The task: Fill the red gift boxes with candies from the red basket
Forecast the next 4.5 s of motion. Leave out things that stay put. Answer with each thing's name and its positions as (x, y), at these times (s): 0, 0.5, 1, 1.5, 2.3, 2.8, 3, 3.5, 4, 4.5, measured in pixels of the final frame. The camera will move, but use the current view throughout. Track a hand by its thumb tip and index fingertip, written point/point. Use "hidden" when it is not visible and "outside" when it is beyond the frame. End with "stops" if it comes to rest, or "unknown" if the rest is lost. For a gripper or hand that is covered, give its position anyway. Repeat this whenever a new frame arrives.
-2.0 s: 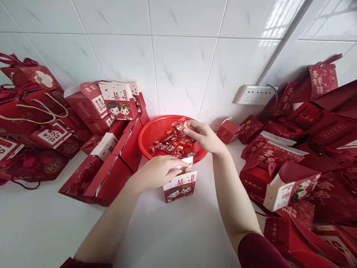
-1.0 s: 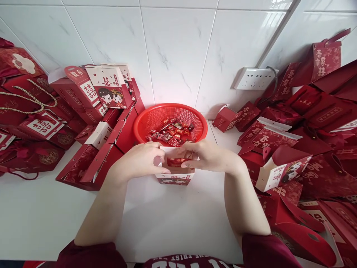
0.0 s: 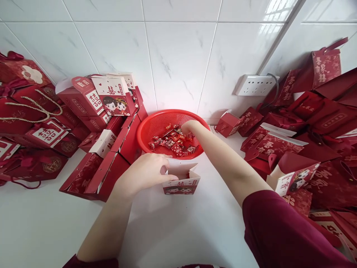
red and cream gift box with cartoon couple: (181, 180) (181, 180) (181, 179) (180, 178) (188, 181) (191, 185) (191, 188) (187, 179) (181, 174) (177, 179)
small red and orange wrapped candy: hidden hidden hidden hidden (208, 145) (209, 148) (209, 149) (200, 167) hidden hidden
left hand: (176, 176)/(173, 176) (177, 176)/(184, 170) (175, 175)/(179, 172) (176, 178)/(175, 173) (183, 188)/(192, 174) (185, 196)/(194, 174) (184, 198)/(199, 175) (186, 199)/(198, 163) (173, 193)/(182, 176) (169, 189)/(173, 189)

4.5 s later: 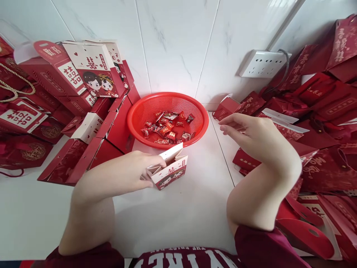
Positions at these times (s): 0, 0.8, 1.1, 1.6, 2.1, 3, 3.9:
red and cream gift box with cartoon couple: (169, 168) (178, 178) (176, 176) (173, 167) (179, 172) (175, 161) (179, 164)
dark red candy packet with lettering: hidden hidden hidden (184, 131) (206, 131) hidden hidden
left hand: (159, 179)/(165, 179) (167, 185)/(172, 194) (160, 178)/(161, 193) (154, 169)/(154, 179) (160, 183)/(165, 180) (162, 153)/(167, 156) (174, 151)/(169, 162)
right hand: (224, 128)/(220, 129) (187, 142)/(184, 138) (183, 137)/(181, 134) (190, 133)/(182, 130) (213, 138)/(205, 126) (188, 155)/(179, 141) unknown

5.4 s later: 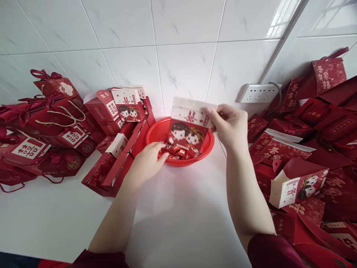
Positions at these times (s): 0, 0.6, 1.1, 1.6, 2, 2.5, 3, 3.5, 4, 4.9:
red and cream gift box with cartoon couple: (190, 128) (120, 111) stops
red and cream gift box with cartoon couple: (298, 185) (298, 185) (298, 185) (298, 185) (298, 185) (299, 180) (283, 181) (211, 201) (194, 182) (198, 173)
left hand: (168, 152)/(168, 145) (171, 169)/(172, 160) (170, 169)/(171, 161) (176, 160)/(177, 162) (178, 159)/(177, 160) (177, 159)/(175, 160) (178, 159)/(177, 159) (199, 192)/(207, 168) unknown
right hand: (204, 111)/(207, 122) (132, 99)/(134, 105) (141, 106)/(142, 109) unknown

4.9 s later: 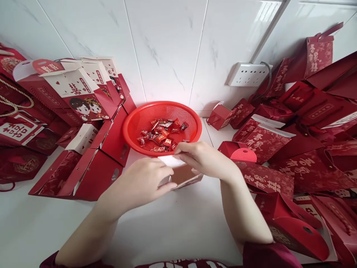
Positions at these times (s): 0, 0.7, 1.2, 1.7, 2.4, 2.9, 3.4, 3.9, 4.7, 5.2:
red and cream gift box with cartoon couple: (181, 173) (181, 178) (169, 181) (169, 183) (168, 184) (167, 184) (164, 185) stops
shiny red and white wrapped candy: hidden hidden hidden hidden hidden (165, 129) (161, 145) (161, 153) (155, 142) (159, 145)
left hand: (176, 183)/(168, 183) (169, 191)/(176, 167) (160, 190)/(176, 162) (161, 190)/(168, 178) (160, 189)/(168, 176) (163, 177)/(175, 174) (159, 148)/(155, 150) (155, 145)/(149, 161) (155, 141)/(159, 127) (161, 151)/(160, 138)
right hand: (181, 156)/(183, 162) (198, 170)/(186, 158) (174, 122)/(175, 120) (172, 127)/(173, 125) (168, 131)/(170, 129) (167, 133)/(166, 126) (166, 150)/(170, 151) (168, 153)/(172, 154) (162, 151)/(155, 150) (164, 142)/(161, 144)

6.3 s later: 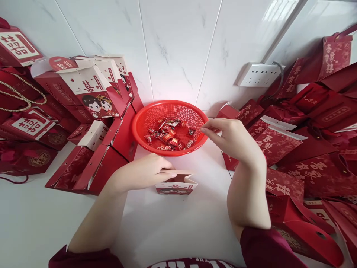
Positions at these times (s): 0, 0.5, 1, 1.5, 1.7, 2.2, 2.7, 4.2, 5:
red and cream gift box with cartoon couple: (176, 183) (170, 170) stops
red candy packet with white checkered ends: hidden hidden hidden (176, 140) (167, 144) (169, 135) (172, 135) (181, 140) (187, 145)
left hand: (176, 174)/(173, 180) (173, 161)/(180, 163) (176, 154)/(167, 167) (169, 141)/(168, 136) (172, 150)/(170, 146) (164, 132)/(161, 139) (163, 134)/(164, 139) (162, 145)/(172, 130) (170, 163)/(181, 155)

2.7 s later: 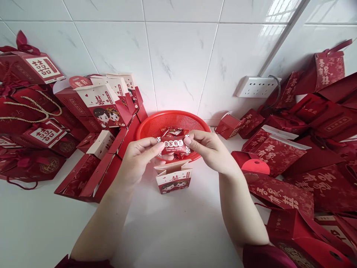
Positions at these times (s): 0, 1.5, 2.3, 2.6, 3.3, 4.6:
red and cream gift box with cartoon couple: (173, 178) (173, 178) (175, 178) (174, 181) (174, 181) (179, 193)
red candy packet with white checkered ends: (174, 145) (182, 150) (188, 155) (178, 163) hidden hidden
left hand: (166, 144)/(166, 148) (164, 154)/(173, 141) (173, 171)/(183, 164) (173, 178)/(179, 164) (172, 178)/(187, 167) (175, 184)/(191, 180)
right hand: (185, 139)/(191, 151) (195, 147)/(195, 144) (194, 152)/(199, 151) (183, 158)/(187, 160) (200, 140)/(198, 143) (173, 140)/(167, 138)

